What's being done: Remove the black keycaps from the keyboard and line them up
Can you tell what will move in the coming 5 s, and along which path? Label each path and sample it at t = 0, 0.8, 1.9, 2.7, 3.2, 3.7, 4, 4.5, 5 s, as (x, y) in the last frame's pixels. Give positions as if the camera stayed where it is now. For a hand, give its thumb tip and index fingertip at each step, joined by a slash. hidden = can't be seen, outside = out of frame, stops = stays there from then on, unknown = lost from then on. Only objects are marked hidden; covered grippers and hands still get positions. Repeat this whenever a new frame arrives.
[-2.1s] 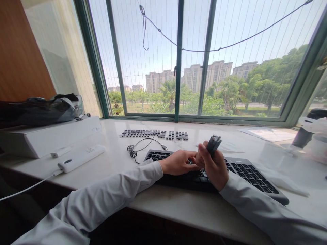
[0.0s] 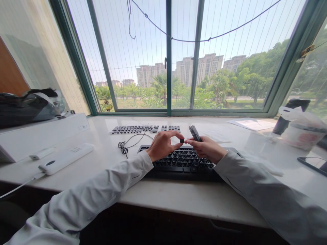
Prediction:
black keycap puller: (196, 136) (196, 138) (195, 141) (206, 126) (207, 127) (206, 130) (213, 127) (203, 134) (201, 136)
black keycap: (182, 141) (140, 116) hidden hidden hidden hidden hidden hidden hidden
left hand: (182, 143)/(183, 140) (141, 118)/(140, 115) (142, 132)/(144, 130) (184, 134)/(180, 135) (181, 148)/(176, 150) (190, 158)/(189, 156) (195, 166)/(193, 160) (197, 165)/(194, 162) (191, 160)/(190, 162)
right hand: (184, 141)/(186, 143) (194, 140)/(191, 139) (195, 144)/(192, 141) (200, 128)/(199, 129) (196, 127)/(202, 134) (193, 129)/(206, 141) (199, 125)/(210, 138) (190, 132)/(200, 143) (188, 135)/(197, 144)

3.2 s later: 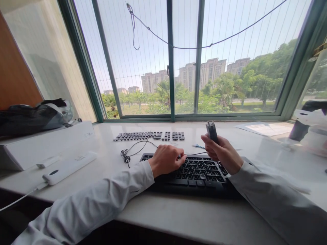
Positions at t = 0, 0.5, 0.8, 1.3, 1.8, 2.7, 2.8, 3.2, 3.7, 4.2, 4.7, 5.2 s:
black keycap puller: (213, 135) (213, 139) (220, 135) (210, 143) (207, 145) (210, 152) (212, 153) (212, 153) (216, 149) (222, 144) (207, 142) (206, 144)
black keycap: hidden hidden hidden hidden hidden hidden hidden hidden hidden (201, 165) (190, 145) (189, 148)
left hand: (186, 157)/(180, 159) (196, 169)/(194, 166) (201, 179)/(199, 171) (204, 177)/(200, 174) (197, 172)/(196, 174) (205, 181)/(199, 176) (205, 180)/(199, 176) (205, 181)/(199, 175) (207, 178)/(200, 174) (206, 168)/(197, 164) (193, 148)/(191, 145) (194, 153)/(191, 145)
right hand: (201, 135)/(207, 143) (198, 137)/(212, 150) (204, 133)/(218, 147) (195, 141)/(206, 152) (193, 143)/(203, 154) (196, 148)/(204, 163) (197, 149)/(204, 164) (197, 150)/(203, 164) unknown

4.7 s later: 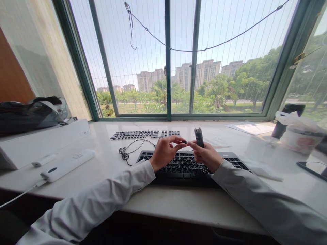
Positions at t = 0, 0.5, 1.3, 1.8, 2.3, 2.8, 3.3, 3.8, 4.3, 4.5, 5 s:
black keycap puller: (200, 140) (199, 141) (205, 136) (204, 136) (204, 136) (204, 136) (205, 135) (205, 135) (206, 135) (208, 134) (229, 126)
black keycap: (185, 142) (184, 145) (143, 119) hidden hidden hidden hidden hidden hidden hidden hidden
black bundled keyboard cable: (124, 154) (124, 154) (124, 154) (124, 154) (124, 154) (124, 154) (124, 154) (117, 162) (114, 168) (113, 168) (111, 165)
left hand: (187, 145)/(186, 142) (188, 149)/(186, 142) (145, 122)/(144, 120) (147, 136)/(147, 135) (146, 137)/(147, 135) (142, 137)/(140, 137) (136, 141)/(134, 140) (126, 149)/(128, 147) (141, 154)/(142, 152) (141, 154)/(142, 154) (164, 125)/(167, 124)
right hand: (188, 141)/(190, 146) (186, 144)/(189, 149) (193, 138)/(195, 141) (193, 138)/(194, 141) (192, 138)/(194, 141) (192, 138)/(194, 141) (192, 138)/(194, 141) (193, 138)/(195, 140) (194, 137)/(196, 140) (195, 136)/(198, 138) (216, 120)/(216, 129)

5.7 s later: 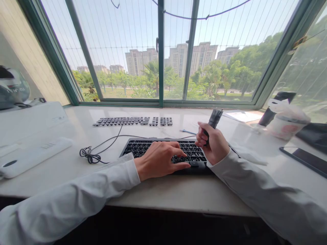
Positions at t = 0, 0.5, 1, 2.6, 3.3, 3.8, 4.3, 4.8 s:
black keycap puller: (213, 123) (211, 130) (210, 132) hidden (219, 124) (193, 137) stops
black keycap: (194, 164) hidden hidden hidden (194, 161) (179, 138) stops
left hand: (190, 167)/(187, 158) (193, 166)/(191, 161) (194, 167)/(192, 162) (193, 168)/(195, 164) (193, 163)/(190, 159) (180, 140)/(179, 137) (178, 140)/(177, 136) (175, 142)/(176, 137)
right hand: (197, 121)/(205, 133) (196, 131)/(203, 139) (195, 132)/(202, 142) unknown

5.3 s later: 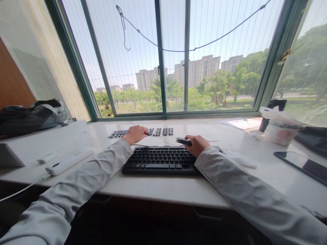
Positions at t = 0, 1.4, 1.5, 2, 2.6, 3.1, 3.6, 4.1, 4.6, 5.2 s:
black keycap puller: (185, 142) (184, 143) (184, 143) (184, 143) (185, 141) (193, 136) (188, 139) (186, 139) (186, 140) (183, 139)
left hand: (147, 136)/(147, 134) (149, 136)/(149, 134) (149, 136)/(149, 134) (148, 136)/(148, 135) (151, 133)/(151, 132) (178, 157)/(176, 157) (180, 162)/(180, 163) (175, 161)/(175, 162) (174, 163)/(174, 164) (175, 165)/(175, 165)
right hand: (186, 144)/(185, 144) (185, 145)/(184, 144) (185, 145)/(184, 144) (184, 146)/(183, 144) (184, 143)/(184, 144) (182, 130)/(185, 140) (175, 137)/(183, 145) (174, 138)/(182, 147) (174, 139)/(181, 148) (173, 139)/(179, 150)

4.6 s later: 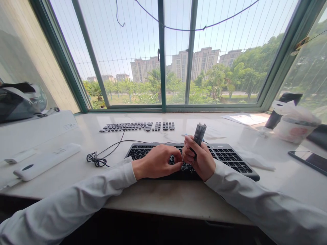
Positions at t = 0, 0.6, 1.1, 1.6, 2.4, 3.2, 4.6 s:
black keycap puller: (198, 137) (195, 137) (197, 148) (204, 153) (209, 135) (191, 136) (188, 142)
black keycap: hidden hidden hidden hidden (189, 166) (177, 141) hidden
left hand: (181, 164)/(181, 166) (182, 167)/(182, 167) (191, 175)/(188, 169) (191, 175)/(187, 168) (190, 169)/(188, 166) (177, 142)/(174, 144) (141, 133)/(142, 130)
right hand: (184, 136)/(191, 148) (182, 137)/(189, 150) (181, 144)/(187, 159) (184, 147)/(191, 163) (193, 130)/(201, 145) (179, 141)/(181, 143) (181, 145)/(186, 150)

